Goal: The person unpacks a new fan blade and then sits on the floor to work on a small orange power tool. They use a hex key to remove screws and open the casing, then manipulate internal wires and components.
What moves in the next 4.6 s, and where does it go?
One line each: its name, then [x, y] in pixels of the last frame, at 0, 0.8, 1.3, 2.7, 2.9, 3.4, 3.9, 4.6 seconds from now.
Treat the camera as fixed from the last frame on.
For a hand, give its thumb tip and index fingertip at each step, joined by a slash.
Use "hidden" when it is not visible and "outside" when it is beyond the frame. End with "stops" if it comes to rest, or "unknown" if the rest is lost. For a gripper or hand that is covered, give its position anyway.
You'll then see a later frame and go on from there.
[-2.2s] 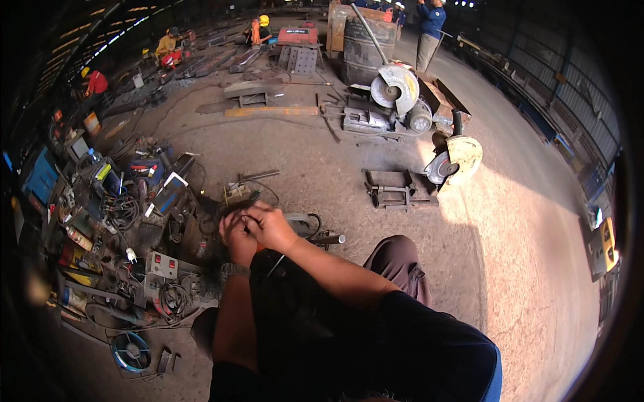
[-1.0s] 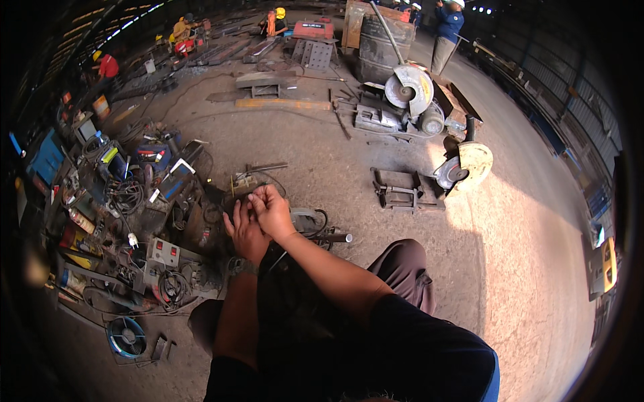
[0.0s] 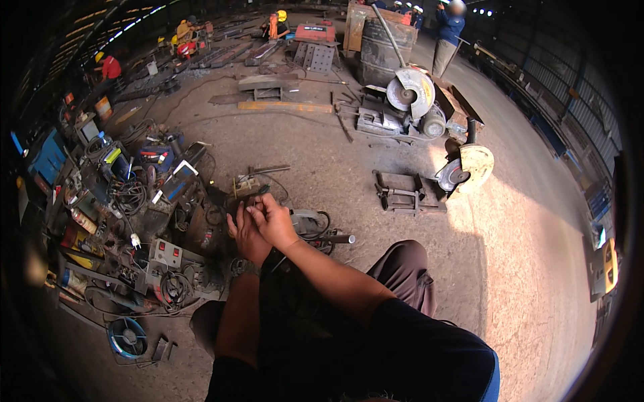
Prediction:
thin metal hex key: [253, 205] [256, 204] [256, 201] [258, 206] [259, 202] [254, 210] [265, 202] [262, 203]
right hand: [252, 208]/[256, 201] [256, 204]/[255, 204] [254, 200]/[260, 197] [259, 202]/[258, 202] [259, 197]/[260, 199] [255, 214]/[254, 208] [263, 198]/[264, 195] [260, 198]/[259, 197]

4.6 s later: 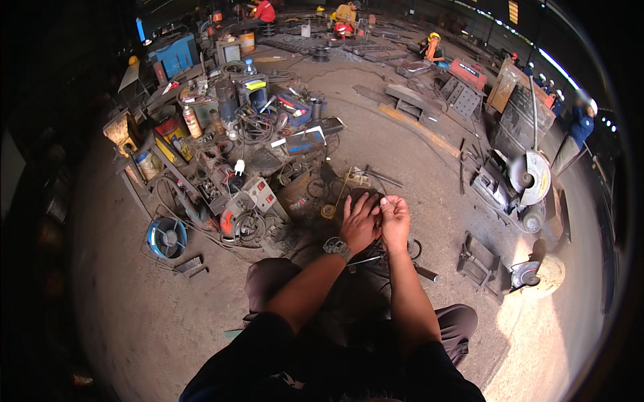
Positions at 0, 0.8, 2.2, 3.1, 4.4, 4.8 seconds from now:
thin metal hex key: [381, 204] [381, 201] [381, 204] [382, 211] [393, 208] [414, 213]
left hand: [379, 224]/[380, 209] [379, 224]/[381, 204] [380, 222]/[381, 205] [378, 226]/[381, 207] [382, 224]/[384, 216] [391, 230]/[389, 224]
right hand: [383, 199]/[382, 198] [382, 196]/[380, 202] [381, 204]/[383, 200] [383, 210]/[385, 207] [395, 206]/[392, 203] [415, 209]/[410, 211]

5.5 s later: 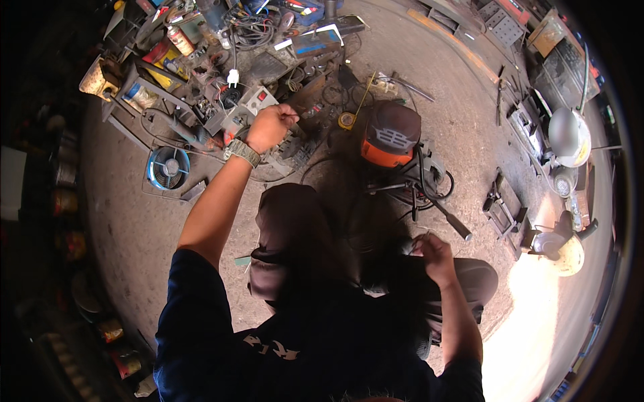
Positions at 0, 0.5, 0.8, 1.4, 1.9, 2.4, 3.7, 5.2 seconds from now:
thin metal hex key: [419, 244] hidden hidden hidden [406, 182] [422, 102] [385, 86] [381, 82]
left hand: [295, 118]/[295, 117] [254, 74]/[253, 75] [251, 66]/[250, 65] [275, 54]/[273, 53] [359, 135]/[360, 130] [371, 100]/[371, 111] [364, 104]/[370, 106] [382, 96]/[382, 100]
right hand: [419, 243]/[415, 244] [402, 257]/[400, 256] [403, 253]/[401, 252] [399, 251]/[401, 243] [409, 182]/[410, 182] [435, 96]/[435, 101] [390, 89]/[392, 87] [378, 88]/[386, 82]

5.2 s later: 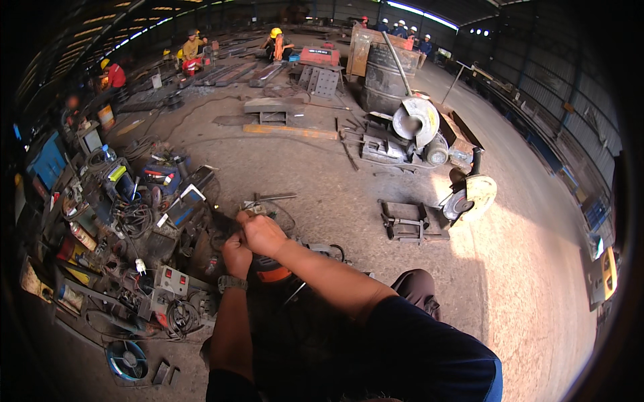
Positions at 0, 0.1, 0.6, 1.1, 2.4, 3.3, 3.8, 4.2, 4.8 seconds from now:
right hand: [242, 228]/[245, 219] [245, 224]/[246, 217] [248, 220]/[248, 217] [244, 216]/[242, 216] [245, 219]/[243, 217] [251, 209]/[250, 210] [244, 219]/[241, 215] [244, 215]/[246, 215] [251, 208]/[250, 208]

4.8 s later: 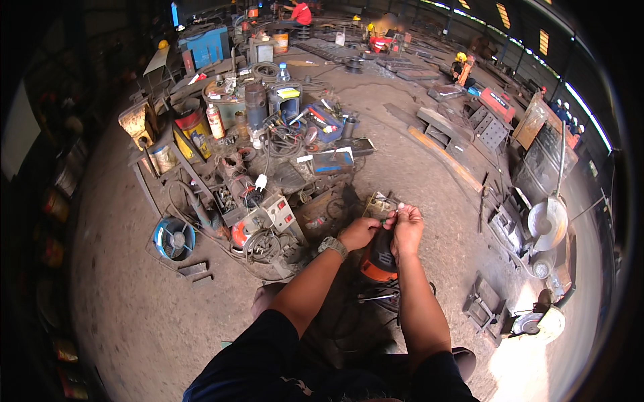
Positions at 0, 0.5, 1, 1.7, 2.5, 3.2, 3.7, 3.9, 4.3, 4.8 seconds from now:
thin metal hex key: [394, 213] [388, 216] [387, 219] [387, 216] [386, 215] [397, 221] [396, 230] [395, 230] [397, 231] [412, 226]
left hand: [375, 230]/[381, 227] [374, 230]/[378, 227] [374, 230]/[378, 227] [372, 229]/[376, 227] [372, 228]/[377, 227] [303, 191]/[305, 190] [274, 174]/[274, 174] [273, 176]/[272, 176] [273, 175]/[272, 174] [384, 219]/[383, 219]
right hand: [399, 205]/[397, 204] [385, 210]/[387, 211] [388, 212]/[388, 212] [387, 215]/[389, 213] [386, 212]/[386, 208] [394, 221]/[393, 220] [395, 230]/[395, 228] [395, 230]/[395, 228] [397, 230]/[398, 229] [422, 224]/[421, 225]

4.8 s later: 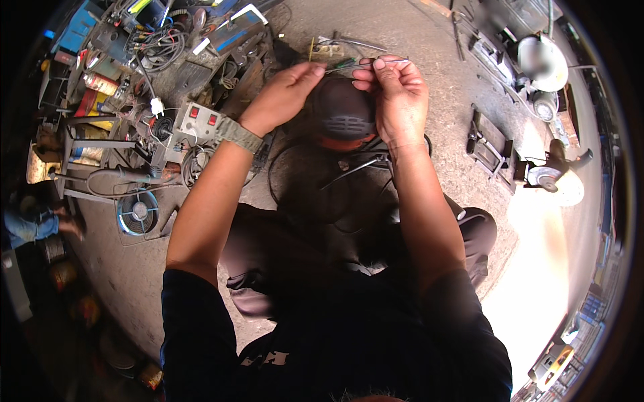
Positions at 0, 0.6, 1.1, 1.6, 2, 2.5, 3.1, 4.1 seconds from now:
thin metal hex key: [364, 66] [405, 75] [386, 69] [386, 70] [381, 72] [362, 62] [356, 46] [355, 57]
left hand: [317, 69]/[321, 69] [380, 69]/[359, 87] [367, 61]/[345, 83] [351, 49]/[339, 81] [350, 49]/[342, 83] [349, 84]/[344, 88] [355, 74]/[345, 75] [357, 76]/[346, 76]
right hand: [380, 60]/[378, 62] [405, 77]/[403, 74] [389, 69]/[391, 67] [390, 72]/[389, 72] [382, 68]/[382, 69] [364, 73]/[366, 71] [353, 68]/[357, 54] [356, 42]/[355, 52]

